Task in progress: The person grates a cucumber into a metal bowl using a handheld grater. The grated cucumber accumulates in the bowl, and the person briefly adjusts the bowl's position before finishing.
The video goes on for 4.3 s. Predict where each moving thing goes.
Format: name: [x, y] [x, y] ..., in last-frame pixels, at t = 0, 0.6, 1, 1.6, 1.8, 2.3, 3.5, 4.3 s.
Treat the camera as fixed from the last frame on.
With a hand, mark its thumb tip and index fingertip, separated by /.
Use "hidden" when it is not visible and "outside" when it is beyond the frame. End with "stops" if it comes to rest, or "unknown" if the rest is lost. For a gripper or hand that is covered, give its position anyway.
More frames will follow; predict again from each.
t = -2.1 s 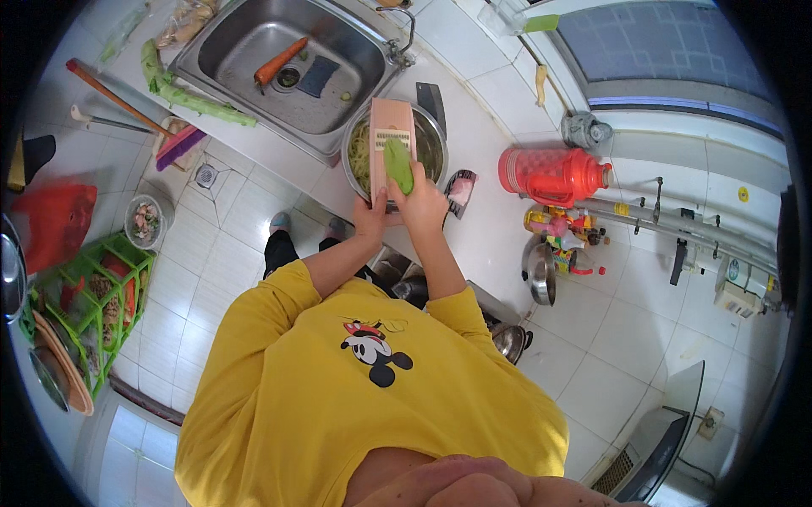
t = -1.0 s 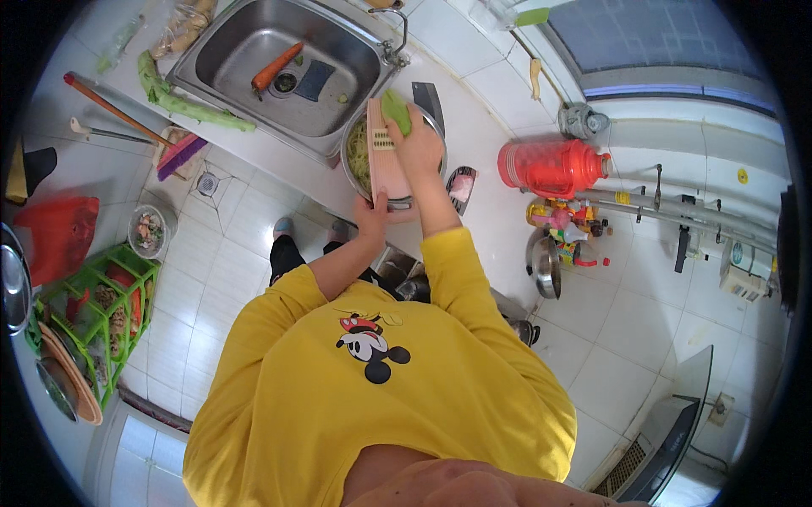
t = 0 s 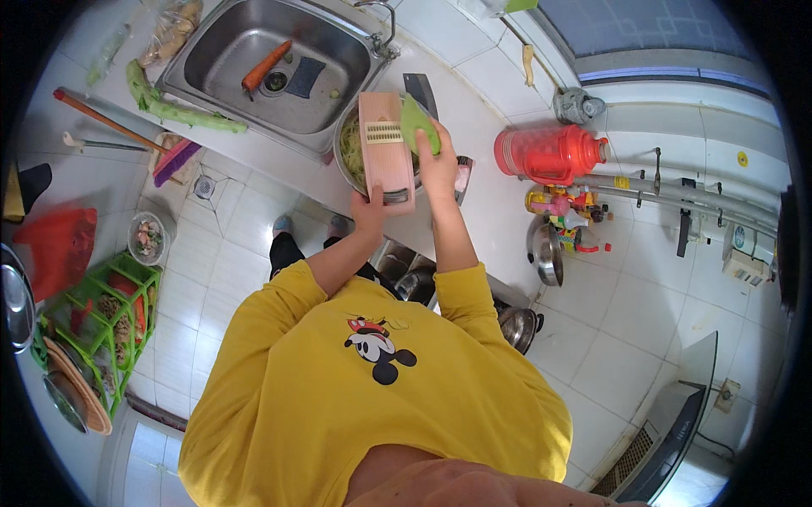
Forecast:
green cucumber piece: [419, 125] [388, 141] [393, 127] [388, 105] [392, 163] [391, 107] [384, 130] [385, 111]
right hand: [417, 133]/[432, 120] [383, 156]/[402, 135] [389, 145]/[409, 120] [382, 118]/[403, 97] [387, 177]/[407, 150] [383, 118]/[403, 99] [378, 141]/[398, 123] [379, 120]/[400, 101]

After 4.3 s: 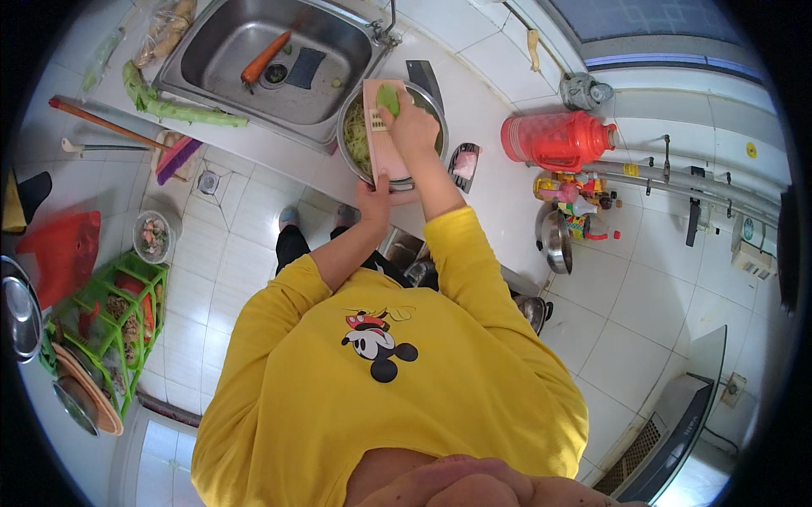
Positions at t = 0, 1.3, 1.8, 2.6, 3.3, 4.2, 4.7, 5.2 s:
green cucumber piece: [388, 99] [391, 95] [401, 149] [445, 140] [463, 159] [423, 178] [429, 170] [437, 157]
pink handheld grater: [386, 138] [389, 136] [393, 137] [395, 141] [397, 147] stops
left hand: [385, 171]/[381, 170] [384, 170]/[381, 170] [384, 172]/[382, 169] [391, 176]/[372, 149] [406, 141]/[412, 124] [384, 129]/[385, 128] [357, 122]/[360, 120] [380, 176]/[383, 175]
right hand: [382, 108]/[403, 89] [390, 98]/[403, 88] [401, 159]/[418, 147] [467, 141]/[446, 139] [481, 165]/[466, 157] [440, 184]/[421, 177] [446, 177]/[430, 167] [455, 168]/[431, 155]

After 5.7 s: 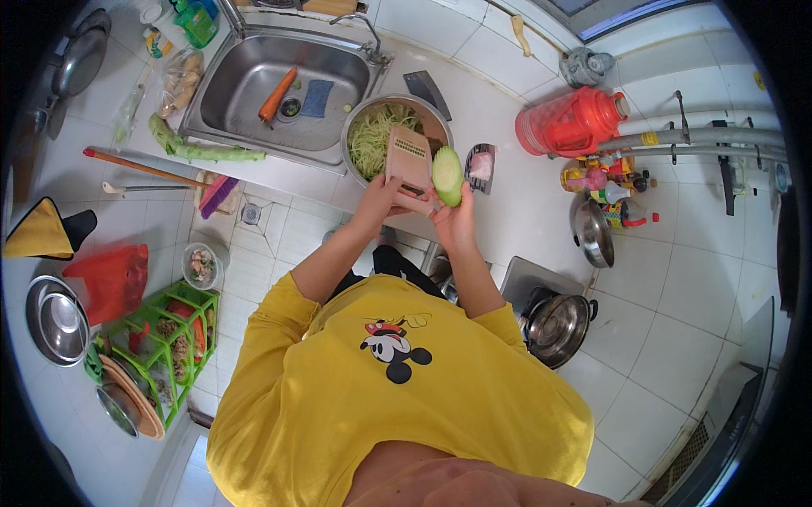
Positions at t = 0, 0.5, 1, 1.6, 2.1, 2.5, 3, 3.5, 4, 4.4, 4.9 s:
green cucumber piece: [447, 175] [436, 148] [445, 161] [425, 154] [403, 153] [391, 125] [406, 158] [391, 115] [406, 155] [394, 124] [407, 152]
pink handheld grater: [409, 166] [392, 162] [398, 147] [396, 153] [400, 147] stops
left hand: [398, 178]/[404, 180] [376, 179]/[392, 181] [393, 189]/[399, 189] [399, 191]/[402, 194] [408, 182]/[407, 181] stops
right hand: [466, 184]/[441, 175] [454, 156]/[438, 149] [461, 169]/[444, 161] [420, 167]/[433, 145] [403, 171]/[416, 146] [387, 137]/[404, 122] [404, 169]/[418, 149] [386, 121]/[403, 107] [401, 166]/[416, 149] [387, 130]/[402, 116] [402, 159]/[420, 140]

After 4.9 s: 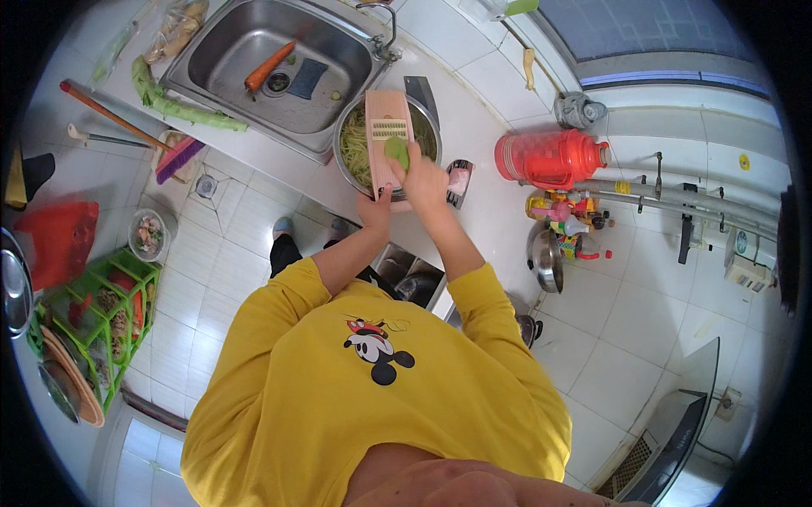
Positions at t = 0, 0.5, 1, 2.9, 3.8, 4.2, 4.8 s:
green cucumber piece: [397, 155] [390, 116] [396, 160] [398, 156] [395, 138] [389, 154] [374, 154]
pink handheld grater: [390, 147] [387, 148] [390, 148] [393, 148] [388, 146] [390, 151] [374, 153]
metal bowl of grated cucumber: [388, 147] [388, 147] [388, 147] [388, 147] [388, 147] [383, 147] [368, 150]
right hand: [391, 161]/[411, 146] [381, 120]/[399, 112] [389, 171]/[409, 158] [392, 163]/[414, 152] [387, 148]/[408, 135] [422, 172]/[428, 161] [393, 148]/[399, 128]

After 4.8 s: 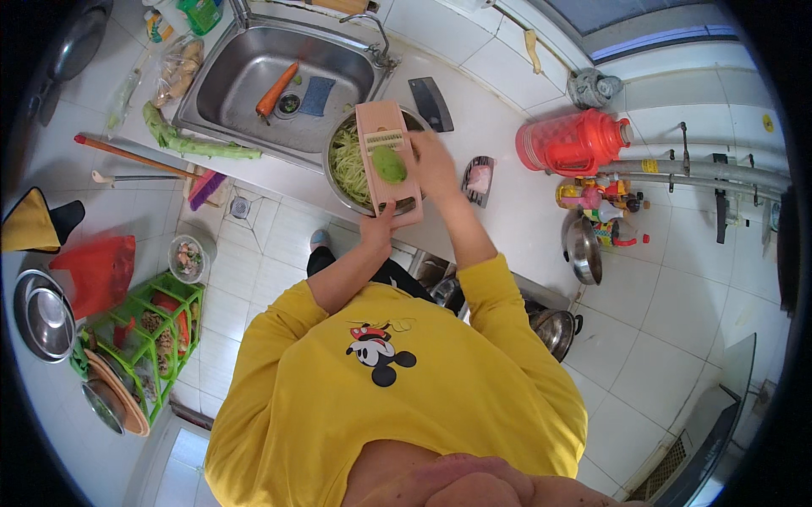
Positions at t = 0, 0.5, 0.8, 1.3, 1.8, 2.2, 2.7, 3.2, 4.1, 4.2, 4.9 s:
green cucumber piece: [388, 164] [395, 165] [391, 161] [386, 145] [385, 123] [395, 168] [394, 168] [395, 167] [391, 165] [390, 164] [375, 104]
right hand: [403, 156]/[407, 135] [400, 178]/[407, 157] [390, 167]/[395, 155] [391, 148]/[395, 142] [383, 126]/[389, 114] [401, 165]/[412, 143] [409, 112]/[381, 138] [414, 146]/[408, 160] [393, 181]/[396, 155] [388, 173]/[393, 144] [367, 105]/[373, 88]

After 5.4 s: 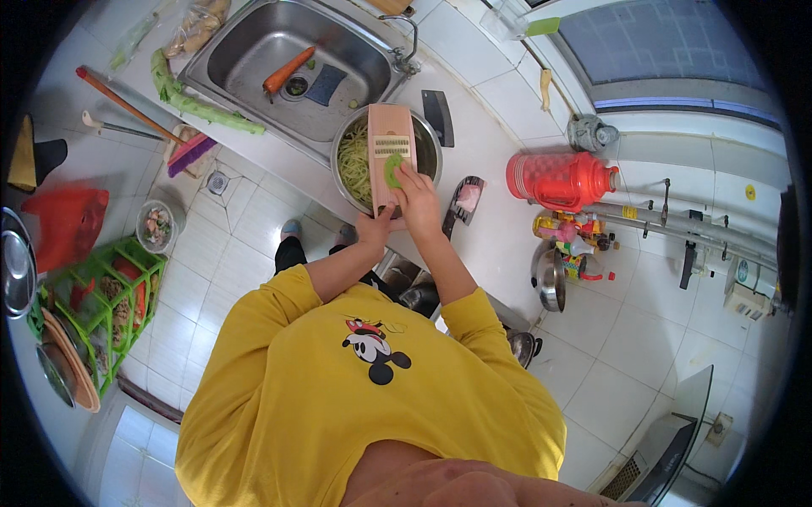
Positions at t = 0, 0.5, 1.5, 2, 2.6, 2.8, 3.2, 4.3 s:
green cucumber piece: [395, 170] [387, 149] [392, 166] [391, 105] [389, 155] hidden hidden [393, 176]
right hand: [399, 194]/[399, 171] [388, 152]/[390, 133] [392, 164]/[397, 155] [385, 101]/[392, 96] [384, 146]/[396, 123] [386, 110]/[396, 93] [385, 163]/[394, 139] [395, 166]/[407, 138]

